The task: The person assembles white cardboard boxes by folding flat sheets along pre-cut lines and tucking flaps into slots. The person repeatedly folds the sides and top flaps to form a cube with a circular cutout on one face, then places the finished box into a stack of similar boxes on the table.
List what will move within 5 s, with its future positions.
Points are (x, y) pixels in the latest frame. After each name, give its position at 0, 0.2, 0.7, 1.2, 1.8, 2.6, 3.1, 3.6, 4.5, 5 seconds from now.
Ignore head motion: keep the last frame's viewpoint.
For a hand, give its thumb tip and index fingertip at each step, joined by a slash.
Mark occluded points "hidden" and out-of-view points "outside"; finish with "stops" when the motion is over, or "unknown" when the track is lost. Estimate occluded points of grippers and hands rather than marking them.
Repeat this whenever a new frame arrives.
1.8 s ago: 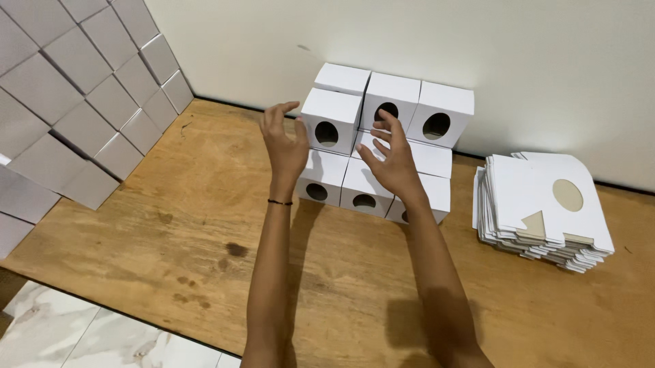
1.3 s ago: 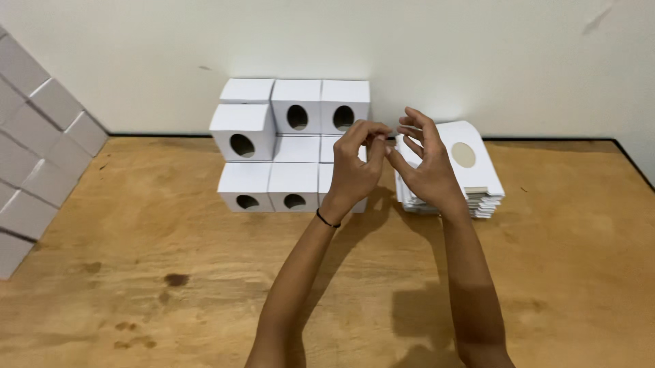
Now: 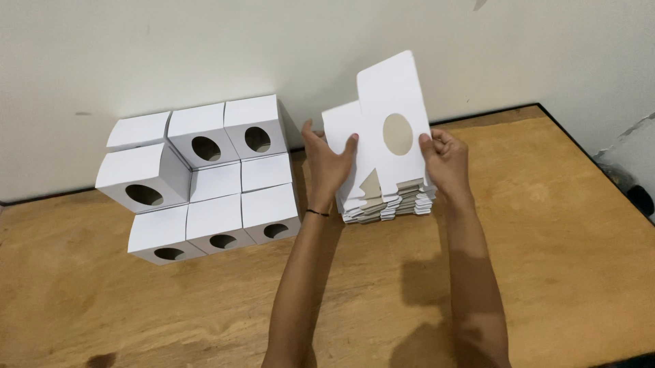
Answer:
white foldable cardboard box blank with oval cutout: (381, 135) (396, 127) (425, 131) (428, 137) (437, 145) (442, 168) (442, 148) (442, 162) (444, 137) (441, 115)
left hand: (354, 135)/(309, 119) (355, 122)/(350, 115) (375, 134)/(365, 138) (394, 179)/(409, 148) (406, 218)/(435, 138) (426, 199)/(412, 105) (393, 158)/(397, 151) (356, 126)/(375, 148) (357, 126)/(371, 147) (355, 131)/(366, 150)
right hand: (423, 136)/(420, 133) (451, 130)/(439, 132) (450, 148)/(485, 116) (375, 196)/(430, 129) (387, 210)/(440, 125) (423, 249)/(431, 139) (424, 164)/(457, 147) (479, 137)/(483, 150) (516, 145)/(495, 153) (514, 142)/(492, 150)

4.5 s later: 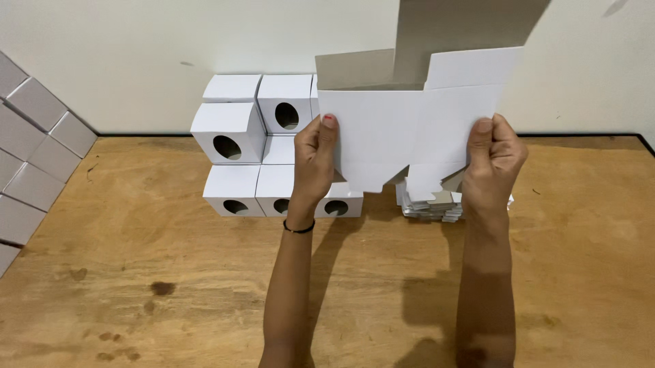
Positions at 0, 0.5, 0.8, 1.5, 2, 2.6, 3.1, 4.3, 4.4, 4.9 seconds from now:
white foldable cardboard box blank with oval cutout: (411, 125) (407, 100) (400, 104) (371, 135) (361, 149) (382, 144) (440, 109) (445, 105) (439, 103) (429, 103)
left hand: (323, 119)/(341, 140) (322, 124)/(337, 144) (306, 122)/(330, 150) (369, 125)/(330, 102) (341, 101)/(355, 96) (358, 112)/(371, 104) (395, 171)/(394, 104) (395, 151)/(341, 102) (403, 157)/(358, 111) (371, 145)/(347, 115)
right hand: (490, 125)/(471, 135) (488, 123)/(467, 133) (484, 129)/(460, 147) (419, 150)/(401, 146) (386, 217)/(382, 149) (399, 181)/(411, 121) (458, 130)/(500, 105) (423, 153)/(394, 154) (406, 142)/(390, 146) (424, 144)/(403, 170)

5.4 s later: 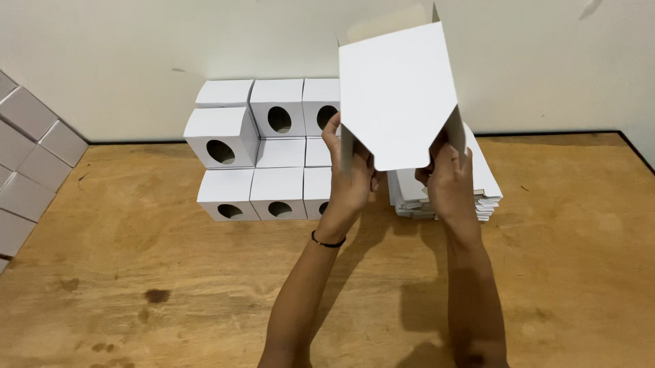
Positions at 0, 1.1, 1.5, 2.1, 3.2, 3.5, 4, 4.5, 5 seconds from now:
white foldable cardboard box blank with oval cutout: (399, 100) (412, 145) (422, 153) (422, 152) (411, 145) (429, 163) (432, 166) (436, 162) (419, 151)
left hand: (358, 142)/(345, 114) (413, 192)/(375, 110) (421, 204)/(412, 132) (422, 202)/(410, 134) (410, 194)/(388, 123) (427, 217)/(419, 141) (423, 221)/(400, 117) (402, 155)/(429, 151) (398, 143)/(393, 105)
right hand: (446, 152)/(434, 160) (496, 141)/(468, 107) (441, 144)/(485, 101) (463, 126)/(450, 140) (456, 145)/(441, 158) (487, 132)/(470, 116) (477, 134)/(466, 122) (481, 130)/(473, 144) (447, 146)/(445, 150)

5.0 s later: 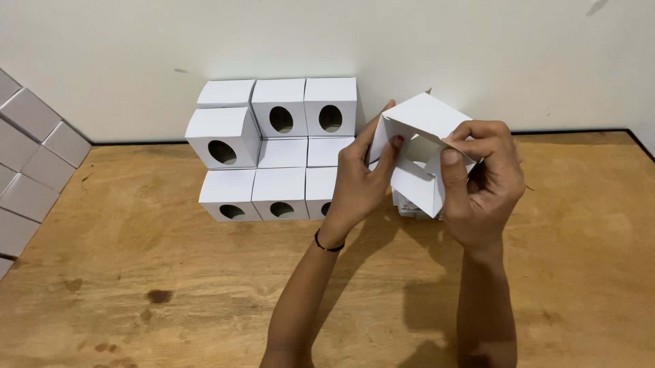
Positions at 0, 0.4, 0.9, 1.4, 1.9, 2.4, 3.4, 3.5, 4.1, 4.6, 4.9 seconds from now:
white foldable cardboard box blank with oval cutout: (422, 151) (426, 153) (443, 148) (426, 157) (420, 147) (429, 123) (401, 128) (402, 128) (404, 150) (405, 141) (399, 142)
left hand: (400, 143)/(395, 104) (382, 138)/(391, 125) (398, 144)/(403, 119) (389, 136)/(390, 105) (371, 124)/(373, 95) (406, 147)/(377, 102) (373, 135)/(353, 93) (372, 135)/(355, 93) (398, 150)/(381, 102) (393, 143)/(375, 110) (384, 138)/(360, 110)
right hand: (450, 147)/(448, 150) (453, 150)/(450, 153) (488, 147)/(489, 151) (460, 147)/(459, 150) (451, 137)/(455, 139) (441, 138)/(491, 124) (394, 188)/(457, 93) (410, 196)/(457, 94) (429, 173)/(443, 157) (430, 164)/(449, 161) (418, 161)/(423, 147)

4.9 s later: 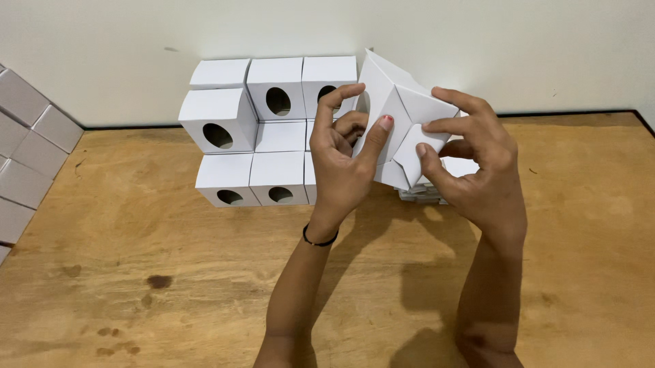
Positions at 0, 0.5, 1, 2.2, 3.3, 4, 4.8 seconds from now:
white foldable cardboard box blank with oval cutout: (403, 123) (407, 126) (411, 123) (423, 115) (428, 99) (390, 83) (385, 73)
left hand: (387, 119)/(362, 89) (382, 116)/(351, 103) (383, 115)/(369, 110) (425, 155)/(401, 86) (435, 147)/(406, 110) (409, 135)/(336, 80) (398, 145)/(317, 74)
right hand: (423, 142)/(428, 128) (417, 144)/(420, 131) (408, 135)/(459, 84) (438, 148)/(460, 72) (472, 137)/(490, 84) (460, 156)/(453, 91) (480, 133)/(428, 80)

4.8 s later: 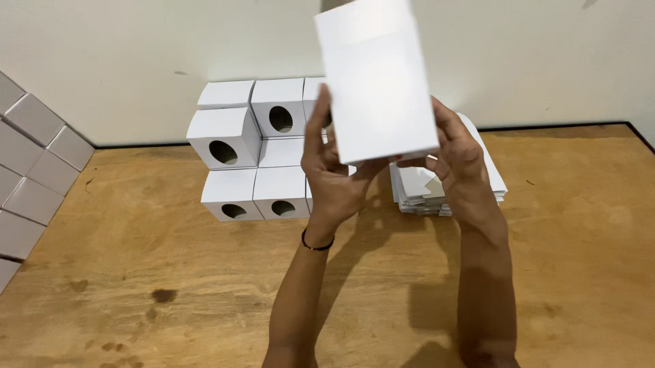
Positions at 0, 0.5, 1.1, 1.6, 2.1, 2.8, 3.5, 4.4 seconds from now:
white foldable cardboard box blank with oval cutout: (379, 92) (424, 129) (418, 127) (395, 147) (397, 158) (402, 167) (390, 154) (383, 150)
left hand: (393, 158)/(317, 94) (403, 204)/(341, 97) (365, 170)/(335, 96) (373, 180)/(316, 78) (395, 202)/(362, 96) (398, 218)/(370, 108) (383, 193)/(335, 91) (387, 187)/(330, 89)
right hand: (466, 145)/(420, 97) (457, 177)/(450, 104) (452, 169)/(444, 108) (419, 203)/(428, 107) (416, 176)/(426, 174) (398, 185)/(409, 177) (406, 177)/(406, 174) (403, 163)/(399, 168)

